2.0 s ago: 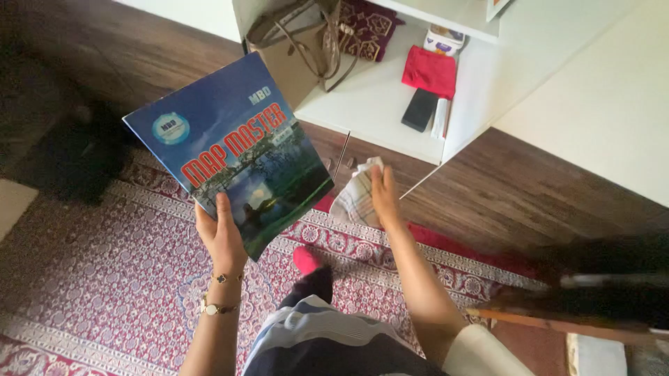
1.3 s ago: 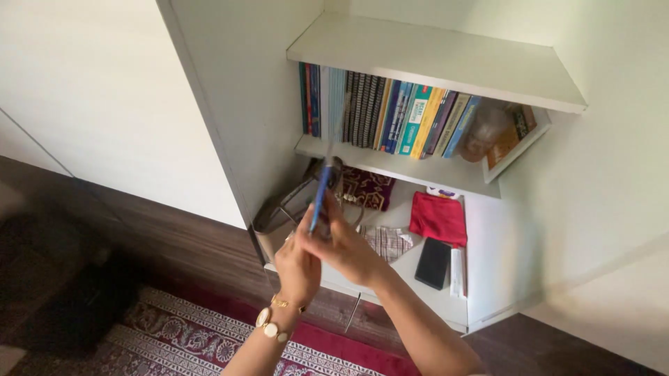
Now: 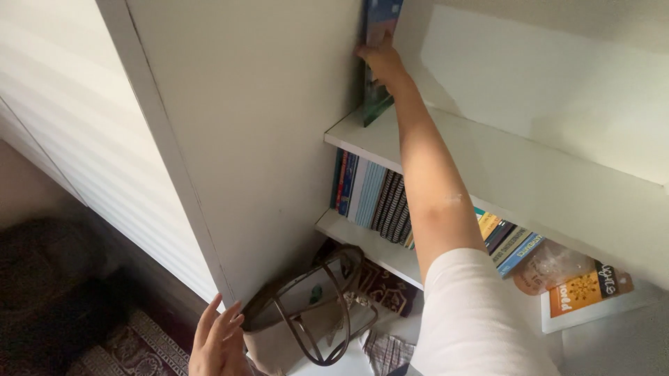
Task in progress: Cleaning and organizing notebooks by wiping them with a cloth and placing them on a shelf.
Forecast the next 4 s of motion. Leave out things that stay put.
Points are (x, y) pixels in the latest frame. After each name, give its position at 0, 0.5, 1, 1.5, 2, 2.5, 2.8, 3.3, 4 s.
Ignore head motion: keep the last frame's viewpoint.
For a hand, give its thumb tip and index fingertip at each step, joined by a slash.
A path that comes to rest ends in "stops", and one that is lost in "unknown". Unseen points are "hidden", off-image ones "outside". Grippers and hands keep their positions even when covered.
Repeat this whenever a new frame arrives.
blue Map Master book: (380, 54) (366, 61) (361, 67) (316, 71) hidden hidden hidden hidden hidden
left hand: (239, 327)/(233, 307) (248, 328)/(245, 305) (235, 332)/(231, 311) outside outside outside outside unknown
right hand: (358, 51)/(392, 27) (344, 125)/(369, 71) (337, 122)/(366, 76) (144, 284)/(122, 280) outside outside outside unknown

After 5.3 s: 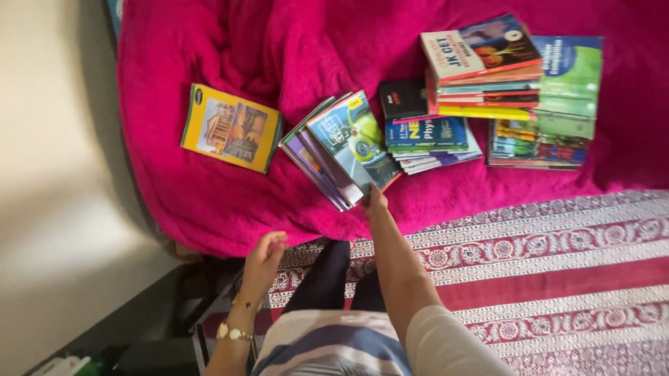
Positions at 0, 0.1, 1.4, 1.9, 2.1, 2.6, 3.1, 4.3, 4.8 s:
notebook with car photo front and yellow back: (353, 144) (348, 154) outside outside outside outside outside outside outside
left hand: (282, 245)/(283, 234) (280, 248)/(283, 237) outside outside outside outside outside outside outside
right hand: (372, 184)/(370, 187) (372, 188)/(369, 191) outside outside outside outside outside outside outside

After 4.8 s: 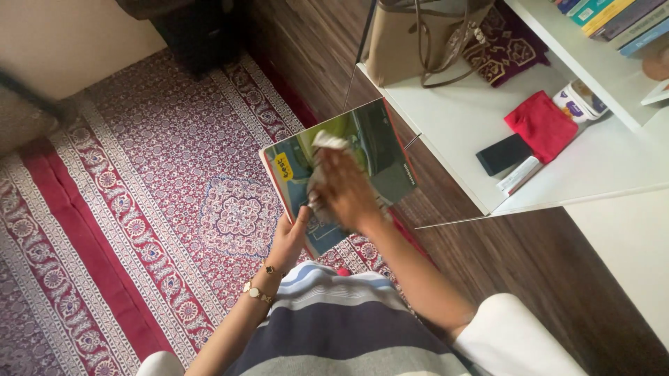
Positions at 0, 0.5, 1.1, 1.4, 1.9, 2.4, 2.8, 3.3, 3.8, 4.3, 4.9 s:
checked cleaning cloth: (330, 169) (321, 137) (347, 124) (272, 164) (281, 213) (354, 191) (364, 197) (337, 135) (352, 135) (329, 145) (280, 172)
notebook with car photo front and yellow back: (339, 175) (320, 170) (318, 188) (333, 185) (307, 164) (287, 156) (296, 144) (315, 168) (332, 183) (333, 182) (326, 184)
left hand: (305, 209)/(313, 211) (292, 203)/(293, 209) (289, 213)/(292, 216) (298, 216)/(302, 217) (274, 206)/(282, 196) (242, 179)/(264, 153) (283, 203)/(275, 182) (283, 199)/(291, 185) (296, 208)/(305, 192) (300, 206)/(304, 190) (294, 211)/(300, 199)
right hand: (323, 183)/(327, 148) (316, 150)/(320, 114) (342, 118)/(344, 106) (269, 154)/(263, 139) (282, 234)/(282, 185) (349, 191)/(355, 176) (372, 166)/(365, 159) (318, 156)/(331, 118) (346, 131)/(360, 97) (312, 162)/(315, 125) (277, 176)/(262, 141)

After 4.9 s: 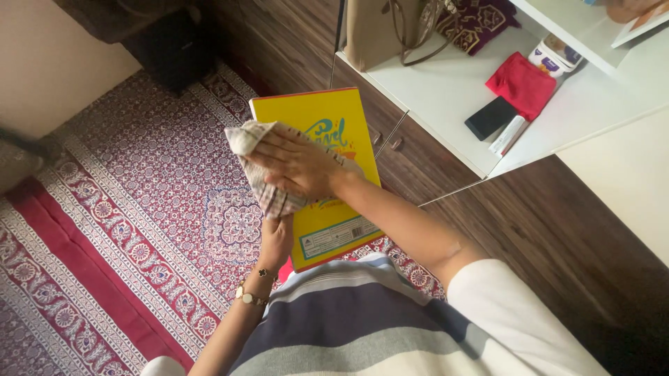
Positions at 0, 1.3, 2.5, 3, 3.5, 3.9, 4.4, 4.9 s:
checked cleaning cloth: (270, 167) (279, 208) (358, 195) (396, 138) (349, 125) (321, 171) (304, 154) (310, 150)
notebook with car photo front and yellow back: (318, 178) (262, 130) (289, 175) (304, 148) (310, 149) (311, 145) (326, 138) (320, 146)
left hand: (289, 208)/(294, 196) (243, 169)/(244, 153) (241, 179)/(178, 151) (273, 192)/(272, 186) (264, 184)/(272, 183) (264, 174)/(274, 170) (275, 172)/(281, 162) (274, 176)/(286, 171)
right hand: (267, 172)/(248, 139) (279, 230)/(269, 182) (374, 175)/(375, 173) (396, 156)/(389, 150) (319, 153)/(316, 120) (331, 188)/(334, 176) (286, 179)/(282, 145) (297, 176)/(299, 138)

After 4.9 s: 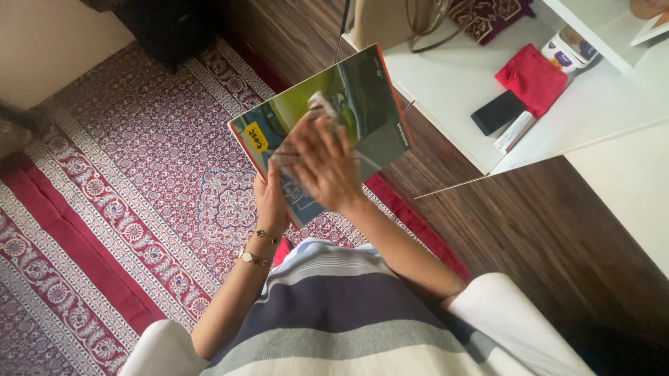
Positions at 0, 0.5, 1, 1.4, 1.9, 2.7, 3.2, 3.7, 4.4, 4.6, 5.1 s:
checked cleaning cloth: (311, 138) (308, 122) (308, 128) (281, 133) (281, 135) (341, 143) (358, 159) (366, 196) (332, 132) (315, 184) (317, 190)
notebook with car photo front and yellow back: (322, 134) (316, 145) (310, 158) (321, 163) (324, 163) (272, 154) (286, 166) (313, 118) (326, 137) (312, 132) (324, 148)
left hand: (274, 163)/(286, 159) (269, 171)/(281, 163) (253, 182)/(273, 181) (268, 187)/(278, 183) (289, 192)/(288, 180) (250, 176)/(253, 164) (265, 187)/(271, 188) (287, 190)/(272, 156) (292, 179)/(296, 165) (280, 172)/(288, 163) (290, 181)/(294, 164)
right hand: (297, 165)/(300, 125) (297, 150)/(294, 112) (300, 154)/(296, 124) (277, 174)/(265, 137) (278, 179)/(264, 144) (340, 160)/(332, 136) (357, 171)/(355, 151) (372, 176)/(370, 163) (330, 147)/(334, 130) (323, 193)/(323, 183) (311, 199)/(306, 165)

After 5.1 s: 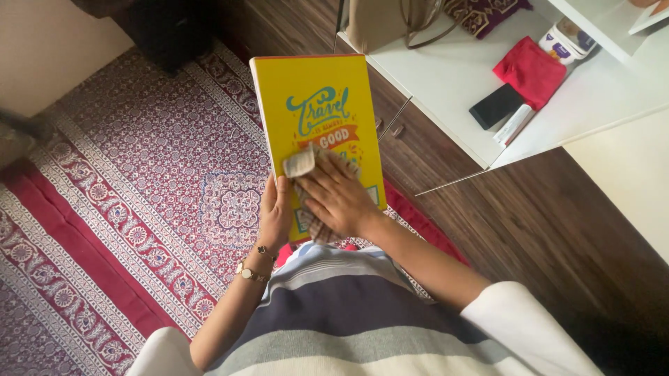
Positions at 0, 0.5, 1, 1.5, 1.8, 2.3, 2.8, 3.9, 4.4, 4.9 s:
checked cleaning cloth: (314, 188) (283, 158) (294, 107) (290, 159) (332, 119) (331, 134) (352, 131) (412, 140) (425, 126) (425, 126)
notebook with car photo front and yellow back: (320, 146) (322, 154) (334, 163) (334, 166) (302, 142) (299, 142) (310, 139) (293, 79) (372, 23) outside
left hand: (286, 179)/(290, 163) (283, 182)/(285, 165) (290, 189)/(291, 172) (295, 191)/(300, 176) (270, 175)/(274, 159) (276, 178)/(280, 162) (285, 184)/(288, 167) (280, 137)/(278, 124) (316, 34)/(324, 27) outside
right hand: (308, 197)/(302, 163) (280, 177)/(262, 150) (283, 117)/(267, 86) (282, 177)/(259, 151) (326, 120)/(333, 87) (327, 134)/(332, 104) (353, 124)/(368, 94) (421, 133)/(428, 136) (417, 50)/(419, 23) outside

